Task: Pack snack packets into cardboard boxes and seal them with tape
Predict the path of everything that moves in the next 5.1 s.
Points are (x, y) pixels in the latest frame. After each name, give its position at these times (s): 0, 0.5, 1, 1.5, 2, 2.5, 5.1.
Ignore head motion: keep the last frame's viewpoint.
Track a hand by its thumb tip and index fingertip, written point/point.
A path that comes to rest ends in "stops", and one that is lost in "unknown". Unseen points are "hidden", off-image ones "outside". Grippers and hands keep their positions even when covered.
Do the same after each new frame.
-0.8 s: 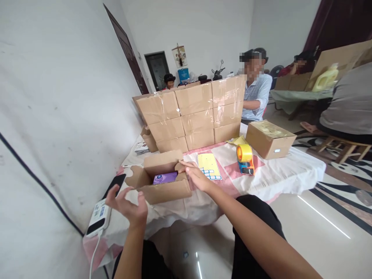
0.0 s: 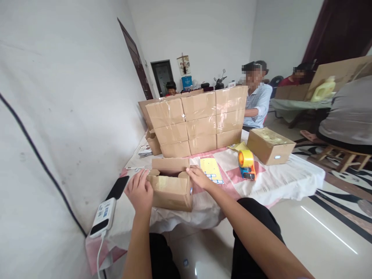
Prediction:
small oblong cardboard box: (171, 188) (174, 189) (176, 182) (176, 177) stops
tape dispenser with yellow roll: (246, 164) (246, 164) (245, 162) (226, 161) (221, 166) (221, 168) hidden
left hand: (148, 181)/(150, 170) (174, 188)/(175, 177) (186, 181)/(180, 171) (185, 174)/(177, 167) (184, 174)/(174, 166) (178, 172)/(174, 167) (223, 196)/(221, 204)
right hand: (185, 169)/(185, 177) (192, 168)/(186, 169) (242, 156)/(242, 157) (224, 157)/(224, 158) (220, 159)/(218, 159) (220, 161)/(218, 159) unknown

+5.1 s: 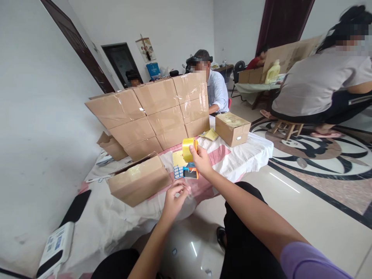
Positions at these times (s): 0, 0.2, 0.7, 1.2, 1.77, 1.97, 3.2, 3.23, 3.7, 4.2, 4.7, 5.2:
tape dispenser with yellow roll: hidden (191, 157) (191, 160) (196, 155) (192, 160) (192, 162) (191, 158) (191, 158) (192, 158) (195, 157) stops
crinkled strip of clear tape: hidden hidden (191, 182) (193, 180) (194, 180) (192, 180) (188, 180) (188, 180) (189, 181) (183, 178) (173, 178) (168, 176)
left hand: (189, 187)/(189, 195) (191, 187)/(187, 183) (192, 187)/(189, 181) (197, 189)/(197, 181) (193, 176)/(199, 180) (192, 177)/(197, 186) (190, 178)/(192, 179) (191, 178)/(192, 179) (190, 178)/(194, 182) (181, 175)/(184, 177) (173, 175)/(173, 178) (166, 178)/(167, 176)

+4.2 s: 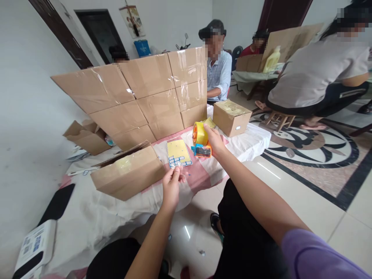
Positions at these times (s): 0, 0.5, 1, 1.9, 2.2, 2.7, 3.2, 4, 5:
crinkled strip of clear tape: (181, 170) (170, 170) (165, 169) (162, 172) (161, 173) (161, 173) (159, 172) (156, 173) hidden
left hand: (179, 168)/(182, 169) (170, 167)/(170, 170) (162, 171)/(163, 169) (160, 174)/(161, 175) (157, 175)/(159, 174) (161, 174)/(162, 170) (155, 175)/(159, 179) (151, 181)/(157, 181) unknown

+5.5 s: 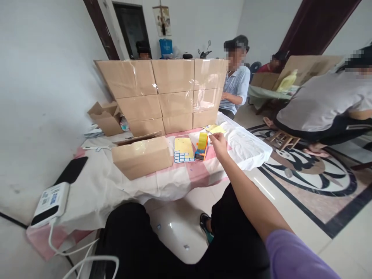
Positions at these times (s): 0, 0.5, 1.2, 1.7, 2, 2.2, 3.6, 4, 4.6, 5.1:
tape dispenser with yellow roll: (202, 146) (196, 147) (205, 140) (206, 135) hidden hidden (200, 140) (204, 141) (206, 141) (208, 143)
short strip of clear tape: hidden hidden hidden (203, 157) (185, 163) (172, 169) (163, 170) (159, 166) (159, 161) (162, 164)
right hand: (209, 136)/(212, 137) (195, 138)/(194, 141) (210, 129)/(204, 139) (213, 124)/(207, 132) unknown

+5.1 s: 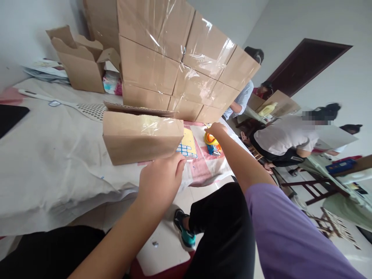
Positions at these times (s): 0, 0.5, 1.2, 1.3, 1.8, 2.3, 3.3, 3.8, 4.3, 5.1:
yellow sheet of blue-edged labels: (188, 144) (188, 144) (188, 144) (188, 144) (188, 144) (188, 144) (188, 144) (186, 145) (185, 156) (223, 151)
tape dispenser with yellow roll: (212, 142) (215, 143) (223, 142) stops
short strip of clear tape: (188, 158) (189, 158) (182, 148) (180, 150) (194, 127) (157, 123) (143, 121) stops
left hand: (180, 162)/(180, 165) (180, 162)/(181, 166) (177, 154)/(180, 158) (177, 154)/(178, 155) (129, 120)/(141, 109) (154, 140)/(150, 127) (149, 135)/(150, 122) (193, 170)/(189, 155) (187, 173)/(186, 172) (193, 167)/(192, 163)
right hand: (205, 130)/(214, 129) (206, 132)/(214, 131) (188, 143)/(186, 144) (182, 154)/(182, 153) (200, 127)/(199, 138) (159, 122)/(165, 124) (190, 149)/(198, 145) (192, 149)/(193, 144) (201, 159)/(201, 159) (197, 164)/(197, 177)

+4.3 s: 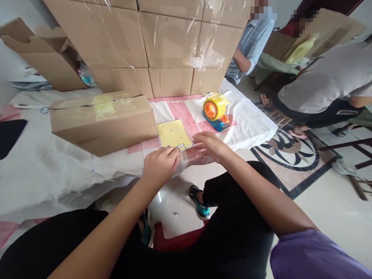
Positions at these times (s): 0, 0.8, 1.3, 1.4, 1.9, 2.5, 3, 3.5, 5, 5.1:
yellow sheet of blue-edged labels: (174, 136) (211, 121) (199, 119) (200, 119) (195, 115) (198, 117) (212, 119) (221, 120) (191, 114) (191, 114)
left hand: (177, 154)/(179, 153) (176, 147)/(177, 142) (177, 149)/(176, 143) (177, 149)/(176, 141) (182, 153)/(181, 153) (178, 150)/(177, 146) (175, 147)/(176, 143) (176, 148)/(178, 145) unknown
right hand: (191, 136)/(193, 137) (179, 143)/(184, 157) (179, 143)/(182, 143) (179, 143)/(184, 140) (183, 142)/(190, 134) (178, 147)/(185, 137) (178, 144)/(182, 152) (181, 143)/(184, 148) (167, 150)/(167, 147) (168, 147)/(167, 145)

